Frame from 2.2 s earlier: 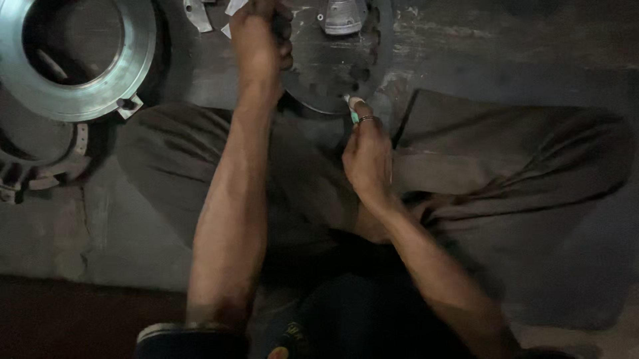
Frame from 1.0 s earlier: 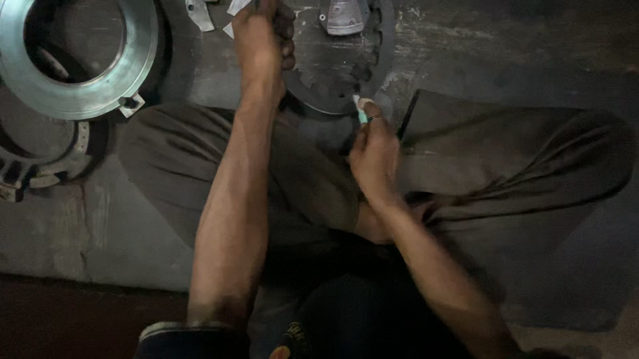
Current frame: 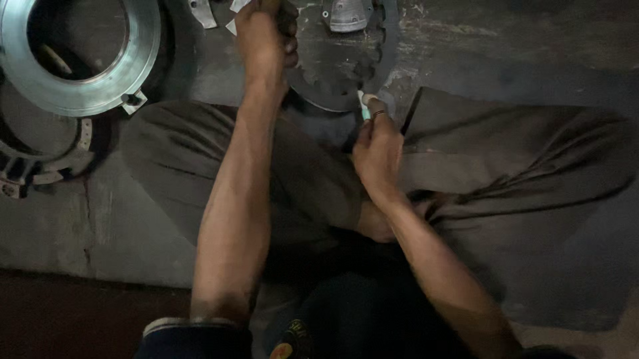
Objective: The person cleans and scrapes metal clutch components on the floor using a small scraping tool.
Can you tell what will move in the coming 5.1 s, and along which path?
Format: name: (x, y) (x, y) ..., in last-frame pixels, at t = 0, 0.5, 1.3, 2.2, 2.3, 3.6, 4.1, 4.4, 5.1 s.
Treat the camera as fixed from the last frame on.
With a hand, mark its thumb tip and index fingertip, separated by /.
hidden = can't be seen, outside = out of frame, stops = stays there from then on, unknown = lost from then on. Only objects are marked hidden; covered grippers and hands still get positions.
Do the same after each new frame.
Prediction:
toothed metal clutch ring: (336, 39) (337, 39) (338, 38) (338, 37) (337, 39) (339, 38) (338, 38) (340, 36) (333, 12)
green utility knife: (366, 115) (364, 116) (369, 115) (378, 104) (375, 108) (377, 100) (378, 101) (379, 100) (434, 107)
left hand: outside/(287, 15) outside/(285, 16) outside/(285, 15) outside/(283, 16) outside/(286, 20) outside/(287, 18) outside/(287, 15) outside/(290, 15) outside
right hand: (368, 126)/(365, 102) (368, 125)/(366, 100) (376, 120)/(374, 96) (382, 113)/(380, 92) (382, 111)/(381, 87) (383, 110)/(379, 83) (382, 109)/(381, 84) (383, 109)/(382, 86) (439, 109)/(455, 69)

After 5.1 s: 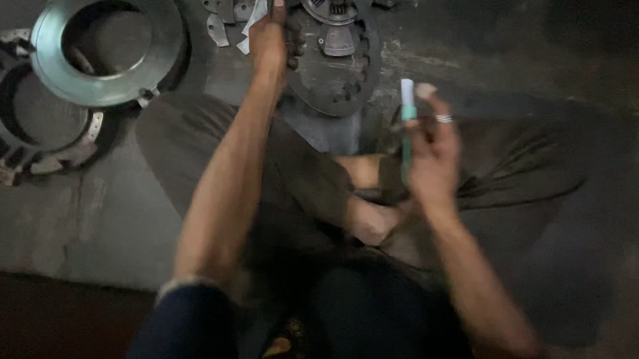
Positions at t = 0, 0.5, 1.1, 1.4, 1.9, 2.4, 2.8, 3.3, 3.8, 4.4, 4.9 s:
toothed metal clutch ring: (329, 52) (362, 5) (353, 31) (364, 42) (364, 43) (367, 46) stops
green utility knife: (408, 125) (408, 104) (408, 80) (399, 118) (400, 127) (393, 128) (399, 129) (398, 129) (401, 131) (411, 123) (409, 129)
left hand: (276, 3)/(291, 31) outside (302, 12)/(301, 20) (310, 20)/(320, 26) (314, 21)/(327, 44) (319, 27)/(331, 36) (323, 31)/(333, 47) (324, 37)/(334, 45) (324, 30)/(331, 39) (325, 30)/(336, 42) (323, 34)/(335, 42)
right hand: (412, 126)/(424, 96) (522, 167)/(505, 136) (411, 84)/(413, 56) (398, 132)/(403, 106) (402, 142)/(404, 120) (401, 140)/(394, 118) (404, 136)/(401, 118) (402, 137)/(399, 119) (405, 138)/(404, 122) (414, 130)/(413, 116) (411, 135)/(410, 121)

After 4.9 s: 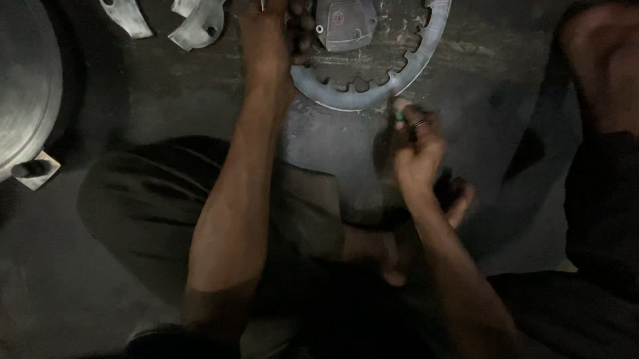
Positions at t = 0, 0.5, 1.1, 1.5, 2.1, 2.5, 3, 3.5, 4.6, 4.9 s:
green utility knife: (399, 118) (391, 119) (408, 112) (391, 118) (384, 119) (386, 122) (354, 125) (347, 124) (328, 122) (330, 118)
left hand: outside/(299, 2) outside/(297, 7) outside/(299, 7) outside/(301, 9) outside outside outside outside/(281, 2) outside/(286, 13) outside/(287, 14)
right hand: (402, 125)/(401, 108) (397, 128)/(394, 110) (408, 121)/(408, 103) (395, 126)/(394, 109) (391, 127)/(386, 109) (388, 129)/(385, 110) (357, 135)/(355, 116) (351, 131)/(346, 108) (333, 128)/(326, 109) (334, 125)/(328, 105)

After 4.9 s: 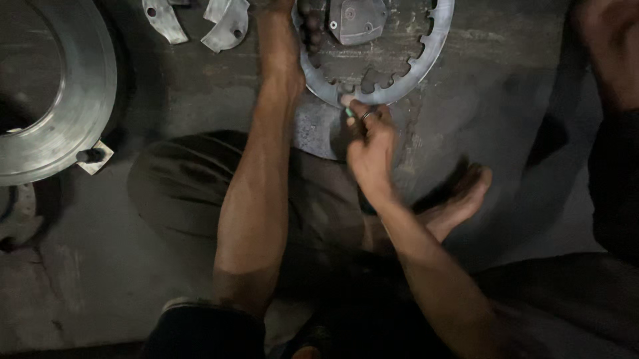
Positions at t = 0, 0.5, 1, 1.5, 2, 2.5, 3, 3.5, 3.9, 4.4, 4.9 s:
green utility knife: (349, 114) (353, 111) (351, 111) (354, 111) (358, 116) (365, 116) (364, 116) (397, 107) (407, 103) stops
left hand: outside/(307, 13) outside/(307, 7) outside/(311, 10) outside/(310, 6) outside/(306, 2) outside/(306, 6) outside/(305, 5) outside outside outside outside
right hand: (354, 120)/(348, 100) (357, 119)/(350, 97) (356, 119)/(349, 96) (358, 121)/(349, 98) (359, 124)/(359, 104) (366, 124)/(365, 104) (365, 122)/(363, 103) (398, 115)/(399, 97) (408, 108)/(405, 91) stops

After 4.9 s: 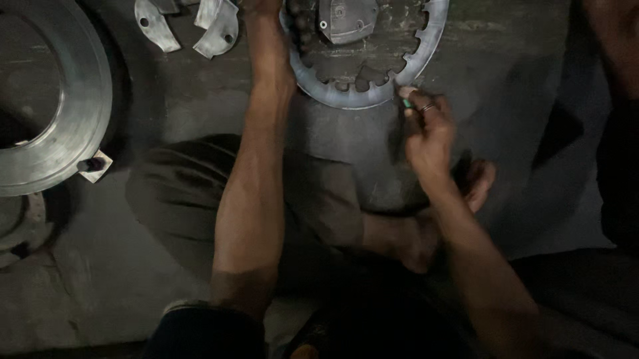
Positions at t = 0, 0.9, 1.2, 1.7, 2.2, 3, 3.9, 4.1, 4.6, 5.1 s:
toothed metal clutch ring: (363, 20) (363, 15) (364, 12) (429, 3) (397, 77) (349, 40) (355, 42) (362, 50) (367, 58) (358, 48)
green utility knife: (407, 105) (401, 111) (410, 106) (490, 120) (502, 126) (430, 134) (418, 122) (422, 95) (355, 18) (351, 14)
left hand: outside/(290, 1) outside/(292, 5) outside/(298, 1) (400, 38)/(366, 30) (343, 133)/(364, 74) (256, 8)/(291, 34) (289, 42)/(278, 68) (287, 40)/(269, 52) (302, 4)/(298, 9) outside/(317, 10)
right hand: (409, 111)/(406, 93) (409, 122)/(404, 102) (412, 110)/(413, 95) (504, 93)/(520, 77) (516, 109)/(527, 93) (427, 139)/(429, 122) (418, 126)/(422, 111) (421, 101)/(426, 85) (355, 25)/(358, 0) (357, 25)/(356, 2)

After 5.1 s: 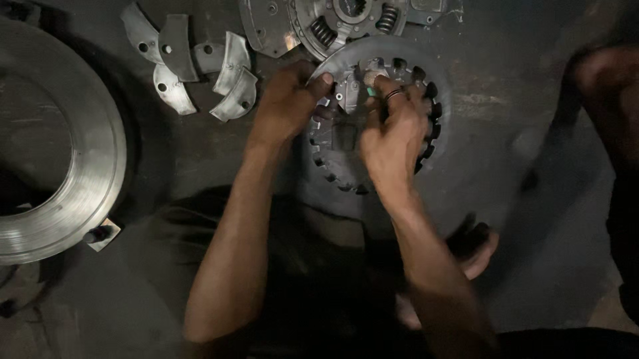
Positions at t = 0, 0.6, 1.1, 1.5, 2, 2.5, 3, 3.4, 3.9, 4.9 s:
toothed metal clutch ring: (374, 125) (378, 127) (381, 129) (376, 127) (379, 131) (381, 132) (385, 130) (382, 131) (383, 132) (383, 136)
green utility knife: (371, 93) (381, 91) (386, 93) (377, 95) (383, 94) (371, 103) (363, 108) (364, 109) (366, 112) (348, 122)
left hand: (331, 74)/(333, 78) (330, 78)/(328, 84) (335, 78)/(329, 88) (332, 78)/(333, 80) (334, 80)/(334, 80) (332, 76)/(335, 85) (326, 71)/(327, 74) (324, 70)/(329, 82) (324, 71)/(322, 74) (307, 64)/(314, 78)
right hand: (377, 104)/(378, 82) (384, 98)/(385, 77) (387, 101)/(386, 80) (381, 104)/(380, 83) (388, 100)/(384, 79) (378, 110)/(373, 86) (370, 119)/(364, 93) (369, 120)/(365, 96) (370, 122)/(369, 99) (352, 130)/(344, 108)

